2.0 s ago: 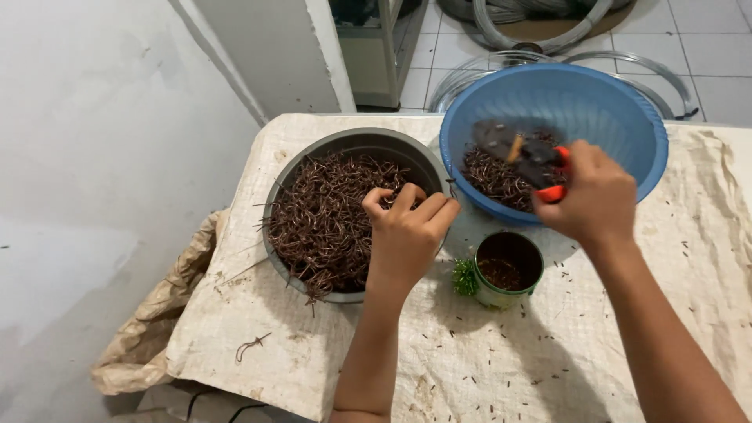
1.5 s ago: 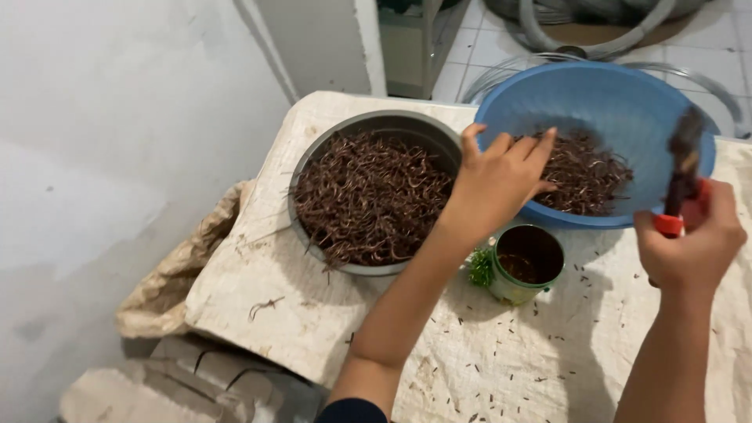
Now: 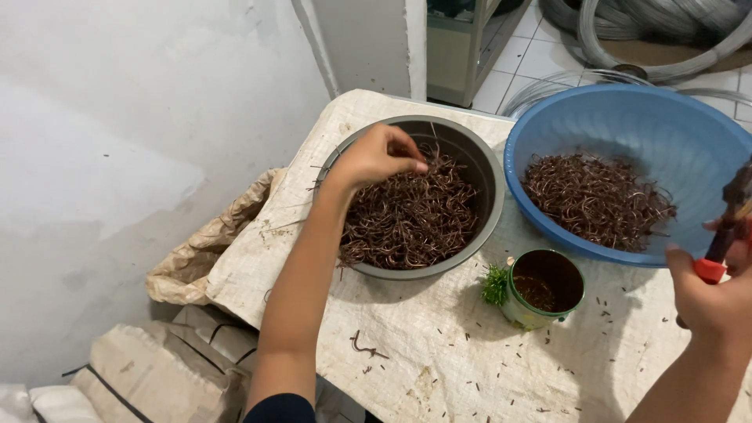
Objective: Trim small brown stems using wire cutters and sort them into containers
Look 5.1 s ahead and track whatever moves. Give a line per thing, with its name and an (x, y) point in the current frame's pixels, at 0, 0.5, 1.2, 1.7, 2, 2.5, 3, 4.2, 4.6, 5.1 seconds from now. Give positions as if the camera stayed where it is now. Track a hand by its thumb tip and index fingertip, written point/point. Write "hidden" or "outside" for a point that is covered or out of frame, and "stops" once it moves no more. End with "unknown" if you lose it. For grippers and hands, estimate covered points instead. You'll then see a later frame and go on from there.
wire cutters with red and black handles: (727, 233) (701, 233) (674, 233) (668, 230) (669, 232) (652, 230) (612, 233) (609, 235) (610, 237) (616, 241)
small bent brown stem: (434, 143) (443, 146) (423, 143) (411, 142) (404, 141) (445, 119) (525, 192) (537, 221) (547, 219) (548, 222)
left hand: (428, 169)/(423, 165) (435, 150)/(432, 147) (395, 164)/(383, 147) (382, 172)/(372, 169) (410, 147)/(400, 145) (451, 135)/(448, 132) (521, 174)/(522, 165) (542, 194)/(538, 191) (559, 261)/(560, 232) (558, 251)/(558, 237)
right hand: (674, 243)/(709, 227) (663, 253)/(712, 221) (649, 255)/(690, 216) (645, 255)/(688, 215) (647, 257)/(687, 217) (623, 254)/(667, 211) (608, 266)/(642, 213) (624, 266)/(645, 226) (622, 270)/(638, 235) (631, 277)/(658, 228)

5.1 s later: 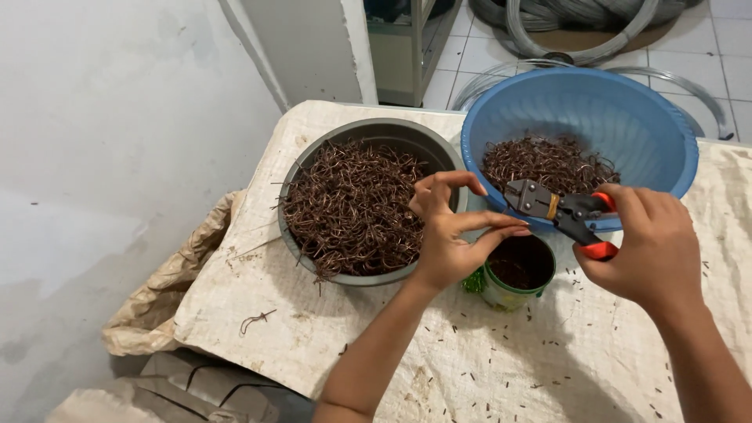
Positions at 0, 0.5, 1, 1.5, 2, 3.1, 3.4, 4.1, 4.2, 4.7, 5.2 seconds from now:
wire cutters with red and black handles: (569, 213) (564, 203) (563, 197) (553, 192) (543, 176) (561, 188) (575, 217) (503, 215) (500, 217) (502, 220) (564, 202)
small bent brown stem: (506, 204) (500, 201) (499, 197) (486, 189) (487, 160) (479, 163) (480, 169) (447, 161) (443, 165) (443, 161) (468, 161)
left hand: (519, 230)/(517, 217) (513, 221)/(510, 210) (516, 222)/(512, 208) (505, 212)/(505, 203) (508, 193)/(502, 182) (478, 191)/(470, 178) (472, 195)/(467, 183) (428, 166)/(440, 160) (425, 166)/(440, 164) (425, 169)/(438, 159) (451, 165)/(457, 149)
right hand: (587, 244)/(602, 195) (591, 233)/(605, 173) (593, 222)/(593, 168) (587, 206)/(589, 173) (563, 187)/(586, 181) (567, 227)/(590, 173) (552, 248)/(579, 203) (505, 254)/(527, 202) (498, 257)/(524, 206) (505, 280)/(530, 203) (573, 226)/(592, 195)

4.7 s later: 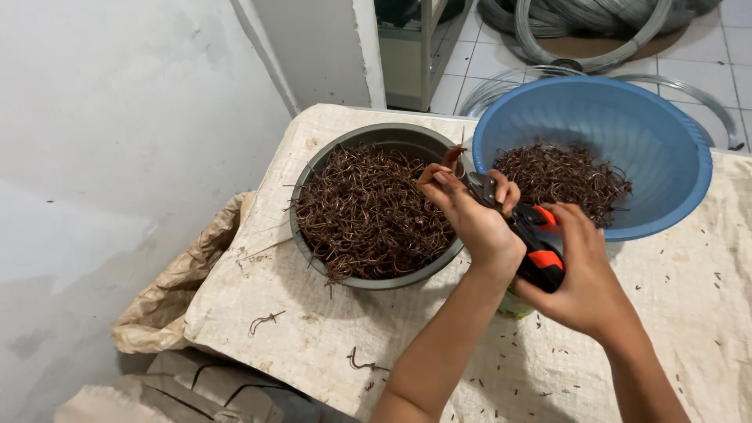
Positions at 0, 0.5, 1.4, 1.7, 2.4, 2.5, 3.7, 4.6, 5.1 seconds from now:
wire cutters with red and black handles: (517, 224) (578, 209) (577, 199) (573, 202) (565, 200) (563, 199) (659, 180) (595, 193) (557, 199)
small bent brown stem: (459, 166) (485, 165) (507, 184) (509, 186) (501, 181) (500, 179) hidden hidden hidden
left hand: (442, 173)/(455, 163) (468, 169)/(474, 154) (491, 197)/(505, 199) (495, 197)/(504, 205) (485, 195)/(500, 198) (485, 192)/(499, 196) (517, 167)/(515, 110) (354, 167)/(352, 152) (404, 185)/(398, 168)
right hand: (518, 284)/(544, 209) (587, 232)/(606, 202) (611, 239)/(621, 181) (606, 239)/(615, 181) (592, 232)/(605, 194) (589, 229)/(604, 193) (626, 198)/(665, 171) (581, 218)/(608, 200) (560, 230)/(584, 197)

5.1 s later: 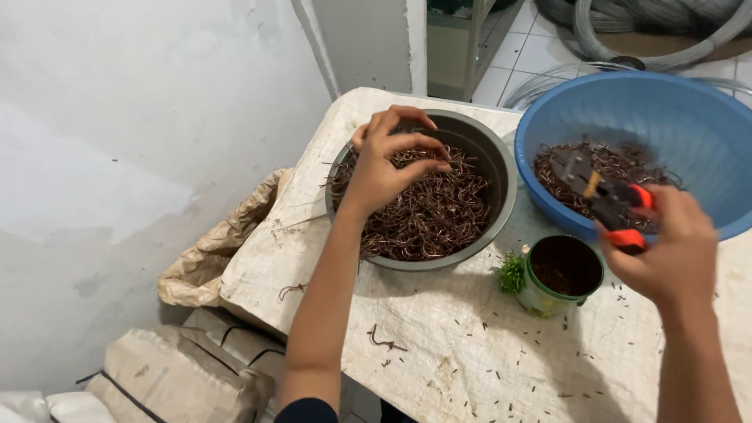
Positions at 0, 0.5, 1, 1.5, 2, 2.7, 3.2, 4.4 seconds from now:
wire cutters with red and black handles: (605, 197) (406, 138) (397, 162) (480, 141) (583, 174) (615, 203) (625, 208) (612, 209)
small curved brown stem: (450, 163) (367, 173) (381, 185) (412, 160) (478, 110) (537, 158) (549, 167) (540, 173)
left hand: (447, 167)/(442, 150) (364, 178)/(358, 169) (385, 192)/(374, 183) (404, 165)/(406, 156) (477, 135)/(475, 122) (522, 148)/(539, 147) (537, 156)/(554, 154) (532, 152)/(525, 162)
right hand: (605, 230)/(635, 198) (435, 170)/(441, 121) (427, 188)/(429, 144) (503, 172)/(519, 130) (606, 206)/(641, 153) (636, 219)/(687, 184) (676, 212)/(694, 189) (654, 224)/(669, 194)

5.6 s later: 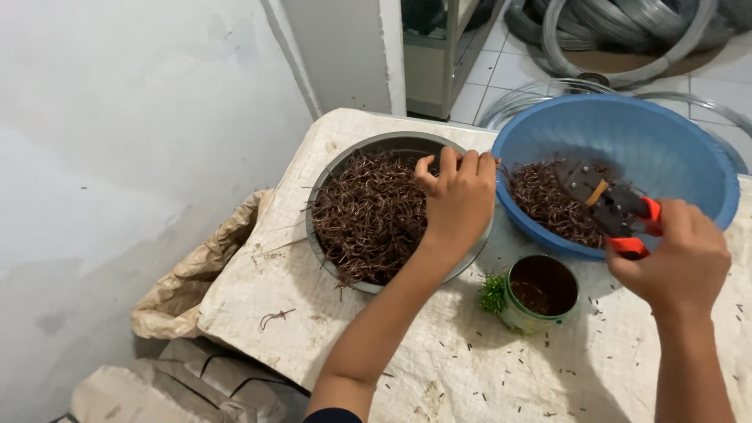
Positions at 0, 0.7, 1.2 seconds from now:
wire cutters with red and black handles: (611, 208) (648, 223) (626, 250)
left hand: (488, 163)/(485, 169) (567, 198)/(561, 119) (565, 195)/(572, 147)
right hand: (621, 243)/(653, 220) (624, 263)/(649, 233) (610, 289)/(640, 254)

